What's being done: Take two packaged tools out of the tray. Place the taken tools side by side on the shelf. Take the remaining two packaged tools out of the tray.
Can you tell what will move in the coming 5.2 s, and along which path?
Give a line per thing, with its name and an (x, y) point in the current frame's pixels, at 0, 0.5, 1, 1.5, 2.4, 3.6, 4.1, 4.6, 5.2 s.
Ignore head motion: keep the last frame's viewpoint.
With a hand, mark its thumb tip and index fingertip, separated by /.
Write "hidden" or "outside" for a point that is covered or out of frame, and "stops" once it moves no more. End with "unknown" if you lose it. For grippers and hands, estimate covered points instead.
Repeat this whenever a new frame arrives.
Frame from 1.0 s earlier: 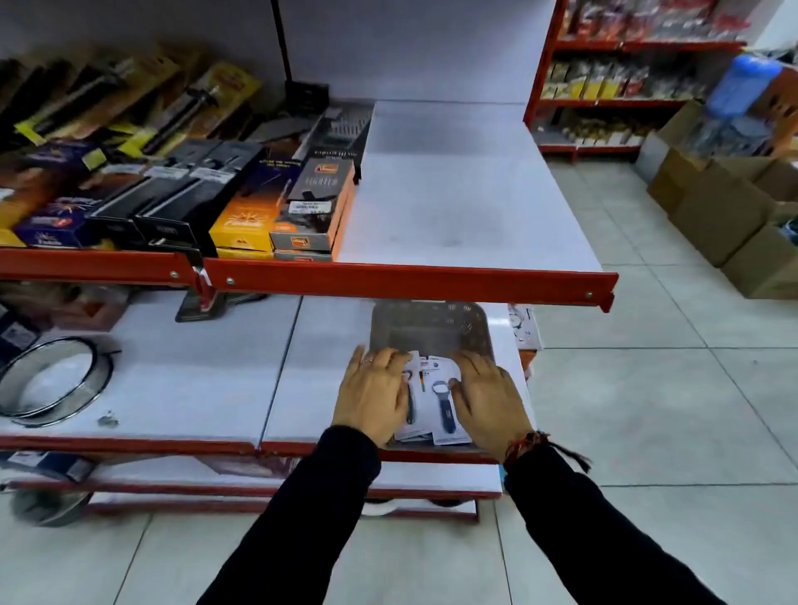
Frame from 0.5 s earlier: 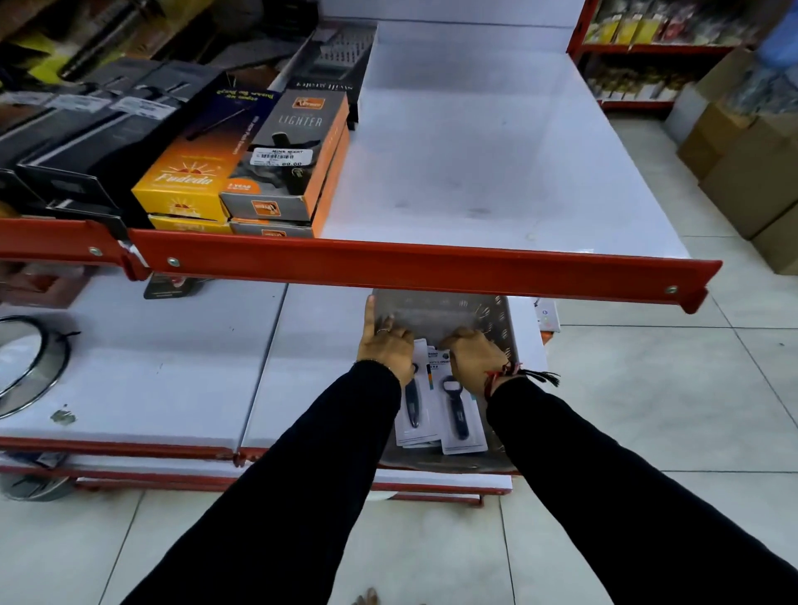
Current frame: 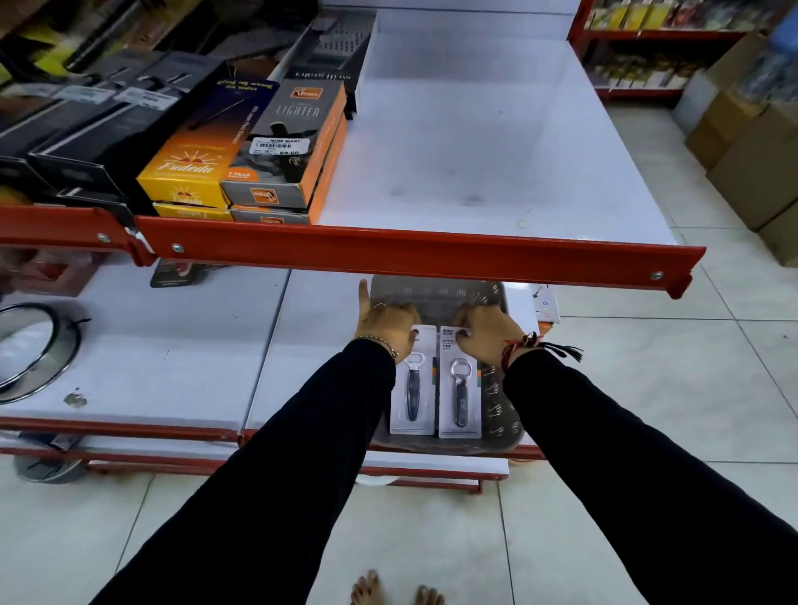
packaged bottle opener with dark rounded handle: (413, 383) (409, 383) (412, 372) (394, 124) (384, 196) (382, 187) stops
packaged bottle opener with dark flat handle: (460, 384) (465, 383) (524, 377) (524, 123) (449, 199) (452, 191) stops
packaged bottle opener with white flat handle: hidden hidden (450, 386) (450, 386) (450, 386) (450, 386) (450, 384) (451, 383) (497, 402)
left hand: (416, 324)/(413, 324) (396, 327)/(403, 324) (400, 286)/(406, 264) outside (383, 114)/(370, 141) (416, 359)/(417, 349) (416, 348)/(419, 326) (411, 341)/(413, 323) (405, 342)/(421, 322)
right hand: (463, 335)/(460, 338) (487, 331)/(473, 320) (565, 295)/(537, 281) outside/(543, 3) (459, 130)/(445, 126) (500, 327)/(491, 319) (465, 342)/(457, 338) (461, 337)/(461, 327) (514, 346)/(495, 328)

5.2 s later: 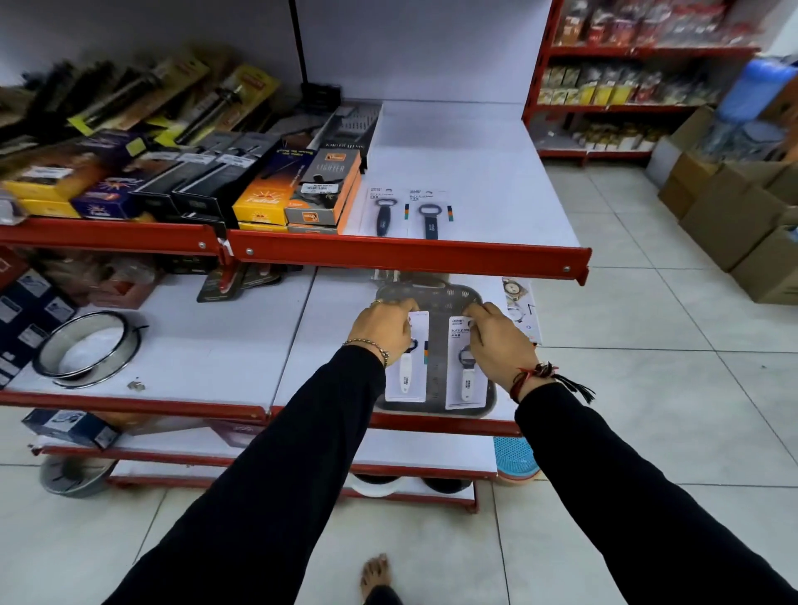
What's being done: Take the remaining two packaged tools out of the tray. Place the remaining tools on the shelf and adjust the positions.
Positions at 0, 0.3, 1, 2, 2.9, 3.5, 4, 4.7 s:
packaged bottle opener with white rounded handle: (407, 358) (418, 339) (487, 163) (480, 227) (469, 231) (469, 231) (480, 213) (472, 216)
packaged bottle opener with white flat handle: (466, 364) (491, 349) (556, 165) (527, 226) (510, 230) (510, 230) (530, 214) (524, 218)
left hand: (399, 322)/(412, 310) (412, 283)/(429, 273) (473, 85)/(490, 78) (470, 185)/(475, 187) (391, 234)/(387, 198) (390, 233)/(389, 194) (475, 210)/(468, 177) (485, 231)/(472, 199)
right hand: (477, 322)/(465, 313) (508, 290)/(493, 283) (575, 99)/(555, 102) (527, 186)/(515, 190) (432, 231)/(430, 201) (429, 232)/(430, 202) (521, 215)/(513, 190) (522, 229)/(517, 205)

